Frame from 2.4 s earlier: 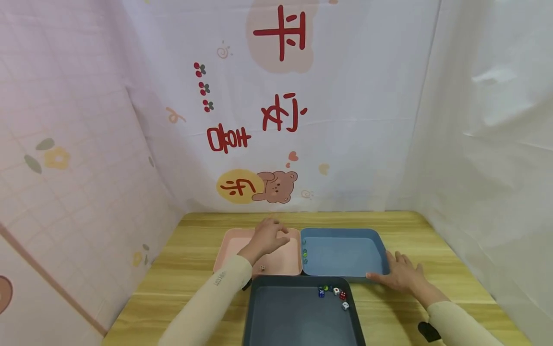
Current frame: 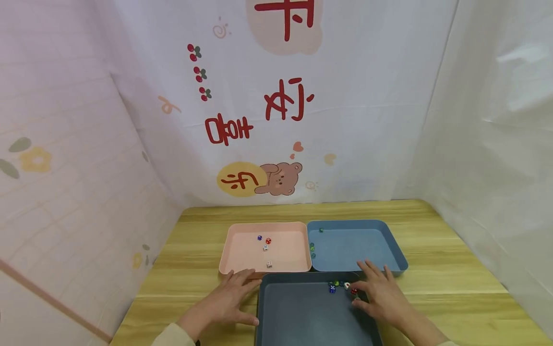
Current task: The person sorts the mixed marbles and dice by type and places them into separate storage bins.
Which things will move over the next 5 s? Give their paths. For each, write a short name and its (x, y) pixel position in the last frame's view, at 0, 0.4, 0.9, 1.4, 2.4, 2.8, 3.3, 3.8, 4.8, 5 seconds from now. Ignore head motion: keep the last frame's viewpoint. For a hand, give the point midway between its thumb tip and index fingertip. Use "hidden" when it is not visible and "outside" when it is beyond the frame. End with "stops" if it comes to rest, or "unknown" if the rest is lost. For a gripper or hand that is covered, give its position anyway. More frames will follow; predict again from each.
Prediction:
blue die: (332, 288) (332, 288) (332, 288) (333, 291) (307, 255) (297, 253) (288, 260) stops
right hand: (353, 300) (340, 296) (334, 297) (335, 298) (309, 260) (298, 257) (291, 255) (314, 260) (357, 280) (363, 286)

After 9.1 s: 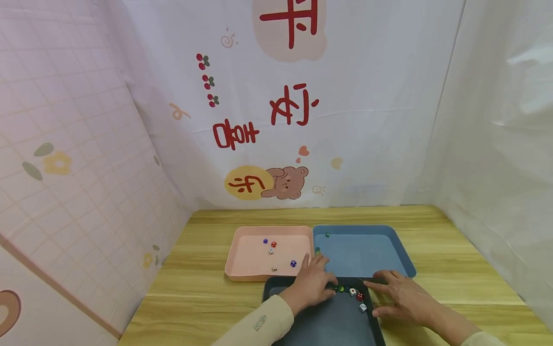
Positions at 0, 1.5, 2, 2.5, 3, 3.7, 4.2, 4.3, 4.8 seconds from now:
dark glass marble: (335, 288) (337, 265) (333, 244) (331, 251) hidden hidden hidden hidden hidden
left hand: (338, 292) (338, 269) (335, 246) (337, 236) (340, 244) (346, 271) (346, 286) (346, 288) (346, 291)

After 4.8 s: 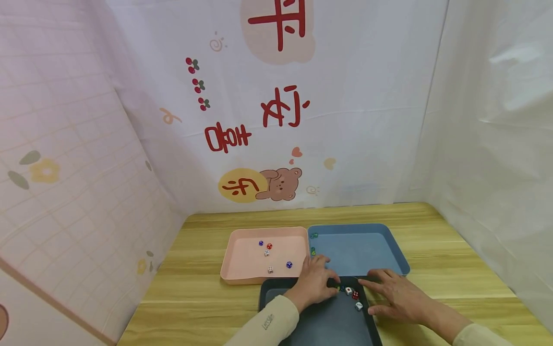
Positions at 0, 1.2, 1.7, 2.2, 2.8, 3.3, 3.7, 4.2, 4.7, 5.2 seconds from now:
yellow-green glass marble: (338, 288) (337, 288) (336, 285) (335, 276) (328, 256) (326, 240) (328, 239) hidden hidden hidden
left hand: (341, 290) (339, 292) (339, 288) (338, 279) (331, 259) (330, 242) (332, 238) (331, 243) (335, 260) (344, 282)

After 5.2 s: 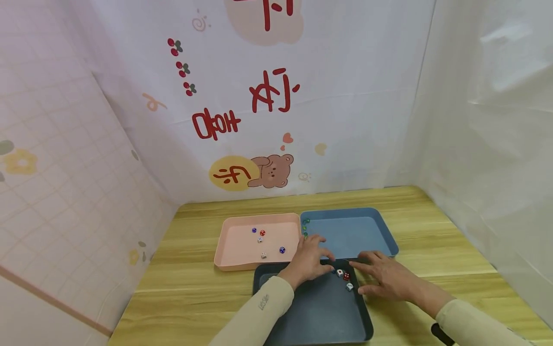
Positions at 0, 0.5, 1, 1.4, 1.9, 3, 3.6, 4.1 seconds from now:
white die: (340, 272) (340, 272) (340, 272) (339, 272) (337, 273) (310, 245) (272, 228) (253, 226)
left hand: (335, 267) (336, 272) (343, 275) (342, 275) (341, 275) (312, 248) (274, 231) (254, 228)

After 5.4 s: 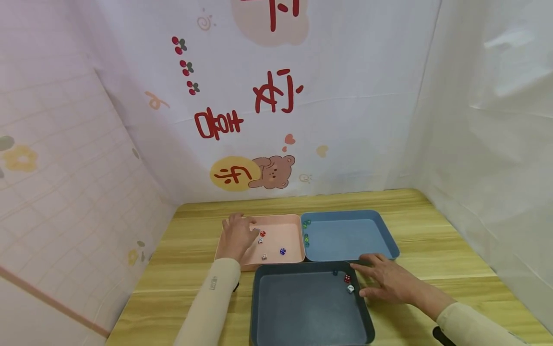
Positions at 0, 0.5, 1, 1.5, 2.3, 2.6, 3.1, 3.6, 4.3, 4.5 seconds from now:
dark teal glass marble: (334, 273) (334, 273) (334, 273) (334, 273) (334, 273) (334, 273) (335, 273) (335, 273) (311, 247) (298, 239)
left hand: (258, 227) (281, 228) (316, 240) (334, 256) (339, 275) (338, 274) (338, 276) (338, 275) (312, 249) (298, 241)

